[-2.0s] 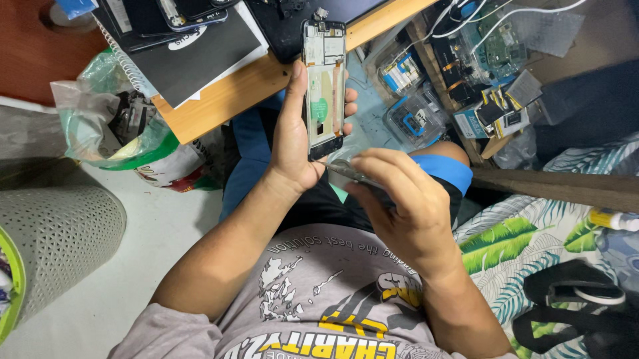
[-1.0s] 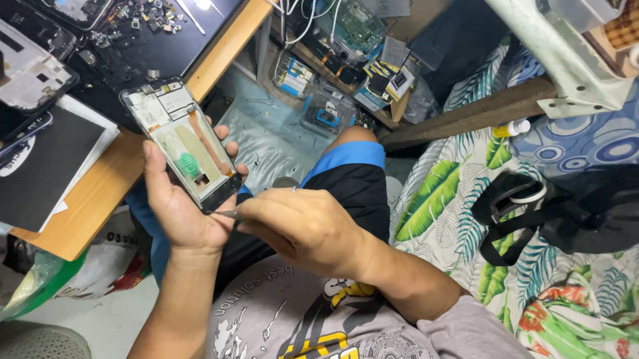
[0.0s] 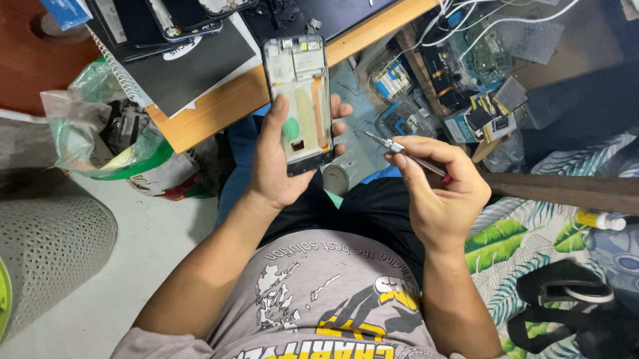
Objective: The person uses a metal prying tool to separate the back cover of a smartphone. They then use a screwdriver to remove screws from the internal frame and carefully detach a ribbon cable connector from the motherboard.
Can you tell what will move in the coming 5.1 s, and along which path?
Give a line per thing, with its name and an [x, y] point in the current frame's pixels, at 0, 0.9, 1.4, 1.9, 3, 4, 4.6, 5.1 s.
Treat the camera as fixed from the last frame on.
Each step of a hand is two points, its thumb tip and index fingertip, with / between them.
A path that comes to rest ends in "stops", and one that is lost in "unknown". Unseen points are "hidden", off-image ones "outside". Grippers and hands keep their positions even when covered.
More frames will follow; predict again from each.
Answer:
opened smartphone frame: [299, 104] [264, 32] [259, 20] [254, 8] [279, 90] [298, 113] stops
red-capped precision screwdriver: [409, 156] [399, 154] [384, 154] [382, 157] [328, 178] [324, 184] [323, 184] [336, 187]
black plastic speaker cover: [310, 163] [264, 74] [259, 52] [254, 31] [300, 152] [309, 167] stops
small green circuit board with orange ribbon cable: [319, 112] hidden hidden hidden [304, 98] [317, 118] stops
left hand: [273, 98]/[329, 92] [239, 6]/[272, 10] outside outside [230, 78]/[306, 72] [262, 102]/[320, 98] stops
right hand: [401, 155]/[410, 146] [393, 152]/[400, 142] [384, 157]/[391, 148] [381, 161]/[387, 151] [338, 188]/[345, 186] [334, 196]/[331, 185] [342, 203]/[336, 185] [338, 201]/[341, 180]

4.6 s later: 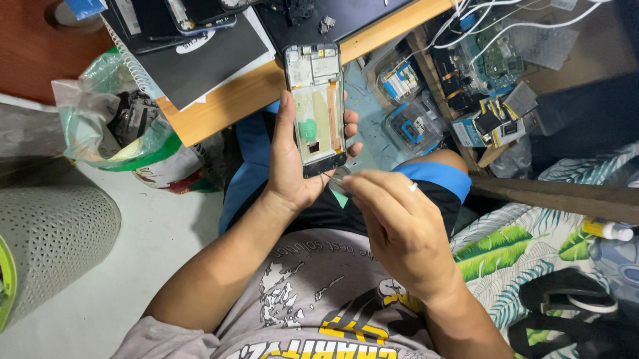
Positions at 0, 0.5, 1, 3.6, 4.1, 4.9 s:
red-capped precision screwdriver: [339, 182] [352, 186] [343, 182] [408, 155] [432, 159] [377, 192]
right hand: [357, 202]/[353, 183] [353, 199]/[358, 179] [361, 196]/[356, 181] [411, 158]/[414, 152] [431, 160]/[438, 155] [354, 191]/[366, 173]

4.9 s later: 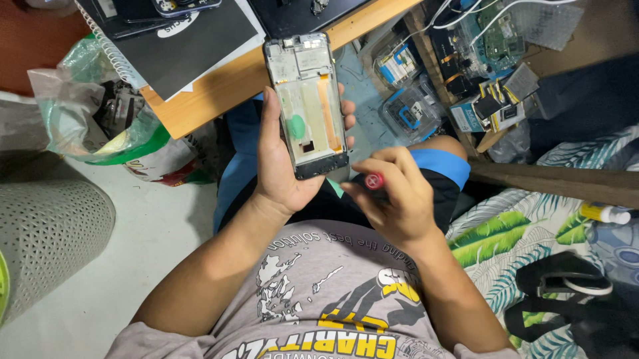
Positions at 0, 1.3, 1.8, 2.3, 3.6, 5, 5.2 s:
opened smartphone frame: [307, 106] [319, 116] [325, 113] [320, 117] [327, 129] [329, 124] [327, 122]
red-capped precision screwdriver: [373, 183] [365, 193] [345, 212] [339, 216] [401, 164] [406, 187] [391, 183]
black plastic speaker cover: [321, 167] [322, 173] [321, 176] [321, 174] [340, 163] hidden hidden
small green circuit board with orange ribbon cable: [329, 113] [338, 124] [341, 124] [337, 127] [341, 135] [347, 150] [346, 150]
left hand: [261, 91]/[335, 86] [282, 95]/[341, 98] [293, 98]/[340, 99] [284, 99]/[339, 103] [291, 103]/[344, 105] [292, 105]/[346, 96] [291, 107]/[344, 95]
right hand: [350, 184]/[362, 164] [340, 181]/[343, 160] [344, 195]/[335, 170] [336, 185]/[338, 170] [364, 158]/[364, 148] [377, 173]/[381, 165] [362, 182]/[361, 172]

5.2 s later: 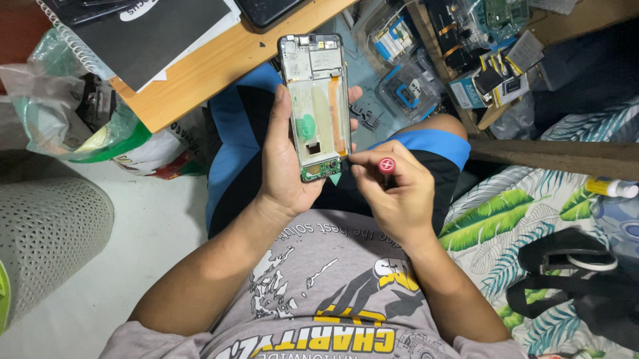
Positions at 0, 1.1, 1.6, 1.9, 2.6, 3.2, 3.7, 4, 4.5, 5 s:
opened smartphone frame: [315, 106] [332, 116] [316, 98] [316, 95] [303, 89] [315, 110] [327, 115] [325, 110] [317, 103] [299, 93]
red-capped precision screwdriver: [386, 169] [378, 111] [360, 110] [354, 117] [327, 126] [366, 111] [359, 109] [359, 125] [357, 187] [380, 199]
small green circuit board with orange ribbon cable: [337, 135] [342, 143] [331, 91] [330, 89] [323, 89] [336, 134] [341, 143] [338, 141] [336, 154] [332, 192]
left hand: [274, 91]/[333, 75] [302, 111]/[346, 99] [289, 99]/[335, 85] [288, 102]/[334, 84] [274, 96]/[326, 78] [321, 124]/[340, 112] [324, 131]/[343, 121] [323, 124]/[342, 116] [316, 115]/[340, 99] [302, 107]/[327, 87]
right hand: [356, 168]/[355, 158] [352, 113]/[360, 111] [351, 117]/[352, 111] [344, 123]/[341, 108] [319, 135]/[321, 121] [354, 109]/[350, 87] [354, 106]/[355, 99] [356, 125]/[357, 121] [362, 183]/[358, 174] [382, 194]/[375, 184]

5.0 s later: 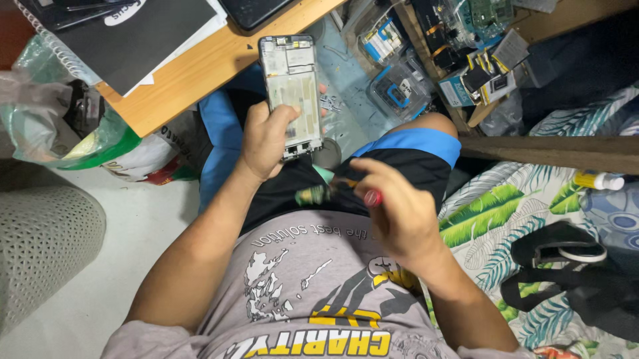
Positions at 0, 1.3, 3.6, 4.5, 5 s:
opened smartphone frame: [291, 95] [285, 114] hidden outside outside
red-capped precision screwdriver: [371, 197] [427, 102] [404, 118] [384, 116] [385, 117]
black plastic speaker cover: hidden [339, 118] [356, 119] [342, 104] [346, 104]
small green circuit board with orange ribbon cable: [324, 191] hidden [333, 120] [342, 125] [346, 127]
left hand: [294, 109]/[318, 88] [285, 122]/[318, 95] outside [331, 148]/[331, 119] [330, 132]/[325, 101]
right hand: [374, 193]/[366, 182] [401, 88]/[407, 92] [375, 124]/[380, 118] [362, 109]/[363, 108] [363, 109]/[364, 112]

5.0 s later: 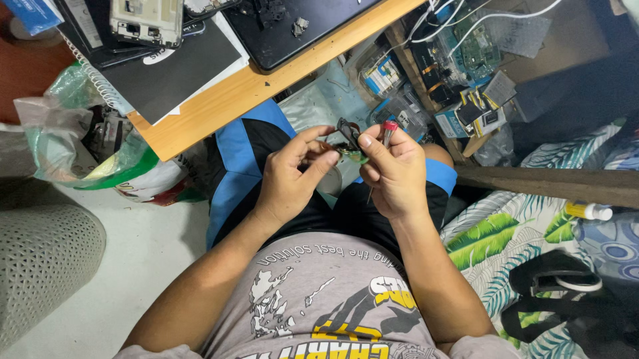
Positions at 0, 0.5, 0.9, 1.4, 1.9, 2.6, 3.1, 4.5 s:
red-capped precision screwdriver: [384, 145] [366, 190] [404, 168] [382, 172] [361, 177] [382, 160] [376, 158] [386, 146]
black plastic speaker cover: [349, 133] [335, 195] [368, 161] [339, 176] [335, 188] [341, 181] [340, 182] [343, 164]
small green circuit board with orange ribbon cable: [348, 153] [326, 145] [335, 145] [337, 156] [335, 164] [336, 160] [336, 161] [357, 157]
left hand: [334, 157]/[330, 130] [325, 146]/[322, 124] [328, 146]/[328, 121] [333, 149]/[340, 136] [335, 151]/[343, 143] [334, 153]/[343, 154] [339, 156]/[349, 150] [332, 172]/[331, 143]
right hand: [365, 137]/[366, 140] [355, 198]/[352, 178] [381, 170]/[385, 166] [350, 183]/[361, 169] [346, 193]/[348, 156] [356, 168]/[362, 160] [351, 167]/[360, 160] [366, 155]/[368, 149]

